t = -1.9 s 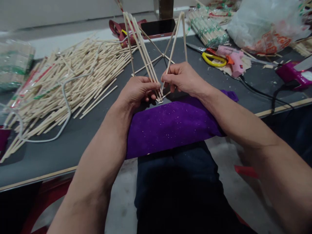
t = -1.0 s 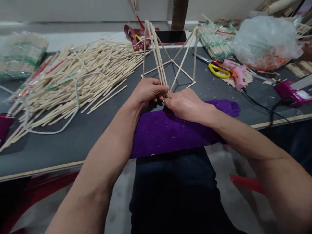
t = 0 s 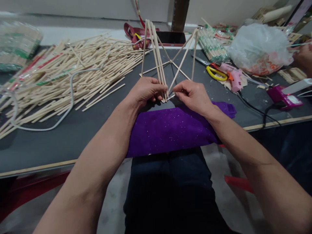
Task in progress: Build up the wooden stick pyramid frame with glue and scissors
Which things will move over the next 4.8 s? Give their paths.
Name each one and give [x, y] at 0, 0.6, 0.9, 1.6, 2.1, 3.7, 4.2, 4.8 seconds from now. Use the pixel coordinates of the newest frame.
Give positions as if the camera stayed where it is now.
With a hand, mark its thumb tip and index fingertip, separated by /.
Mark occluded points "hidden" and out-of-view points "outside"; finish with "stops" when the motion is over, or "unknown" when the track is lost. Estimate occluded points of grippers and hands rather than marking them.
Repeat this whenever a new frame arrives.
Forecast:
wooden stick pyramid frame: [169, 64] [169, 64] [169, 63] [167, 64] [166, 62] [167, 72] stops
left hand: [168, 89]/[165, 91] [168, 89]/[166, 90] [168, 91]/[167, 91] [170, 88]/[167, 90] [169, 88]/[166, 90] [150, 86]/[149, 83] [146, 77]/[148, 74] [154, 76]/[153, 76]
right hand: [178, 94]/[174, 95] [179, 93]/[174, 95] [179, 93]/[174, 95] [178, 86]/[171, 87] [274, 64]/[269, 63] [188, 78]/[186, 83] [184, 85]/[183, 89] [184, 85]/[183, 89]

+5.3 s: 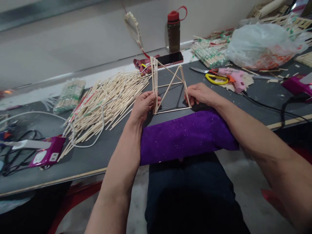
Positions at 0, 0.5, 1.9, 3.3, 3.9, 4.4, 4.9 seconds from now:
long wooden stick: hidden hidden hidden hidden [90, 42] [93, 82] [124, 77]
left hand: [158, 95]/[159, 95] [147, 92]/[148, 90] [137, 95]/[138, 95] [139, 84]/[138, 79] [102, 51]/[99, 53] [97, 79]/[95, 78] [93, 67]/[95, 72]
right hand: [185, 94]/[186, 99] [187, 89]/[190, 95] [187, 93]/[190, 98] [187, 94]/[190, 100] [187, 96]/[190, 101] [192, 85]/[193, 91] [169, 68]/[166, 75]

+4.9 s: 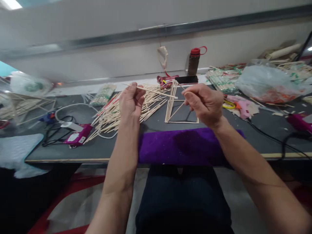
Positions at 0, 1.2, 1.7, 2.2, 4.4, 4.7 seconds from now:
long wooden stick: [152, 91] [148, 103] [153, 107] [158, 100] [165, 102] [167, 103]
left hand: [134, 82]/[136, 86] [170, 100]/[171, 100] [168, 101]/[170, 101] [161, 93]/[163, 99] [178, 108]/[177, 109] [179, 106]/[177, 107]
right hand: [187, 94]/[184, 96] [190, 102]/[182, 103] [190, 99]/[185, 103] [194, 94]/[190, 98] unknown

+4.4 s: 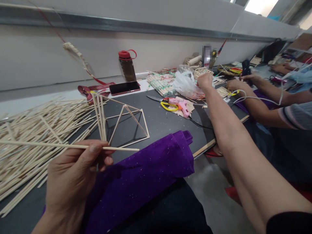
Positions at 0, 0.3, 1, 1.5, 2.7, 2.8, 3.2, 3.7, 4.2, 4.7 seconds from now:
long wooden stick: [68, 146] [71, 148] [93, 141] [116, 110] outside outside outside [8, 129] outside [38, 115]
left hand: [103, 143]/[104, 145] [100, 143]/[102, 143] [74, 146]/[91, 141] [89, 142]/[98, 141] [53, 135]/[48, 139] [55, 136]/[53, 141] [77, 141]/[73, 145] [74, 142]/[74, 143] [60, 137]/[58, 146] [94, 144]/[95, 141]

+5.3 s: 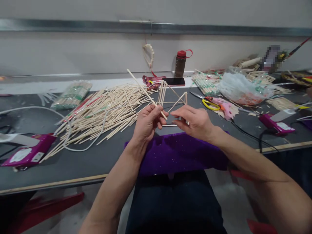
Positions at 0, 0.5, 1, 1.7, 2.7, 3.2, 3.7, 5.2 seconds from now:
long wooden stick: [147, 94] [159, 112] [194, 96] [169, 86] [166, 97] stops
left hand: [166, 107]/[162, 112] [159, 103]/[158, 108] [172, 117]/[171, 118] [165, 115]/[162, 114] [159, 121]/[161, 115] [161, 122]/[162, 116] stops
right hand: [175, 120]/[171, 117] [175, 123]/[169, 126] [217, 76]/[214, 78] [176, 64]/[176, 64] [172, 79]/[171, 80] [171, 80]/[171, 81] [170, 80]/[170, 81] [167, 83]/[168, 78]

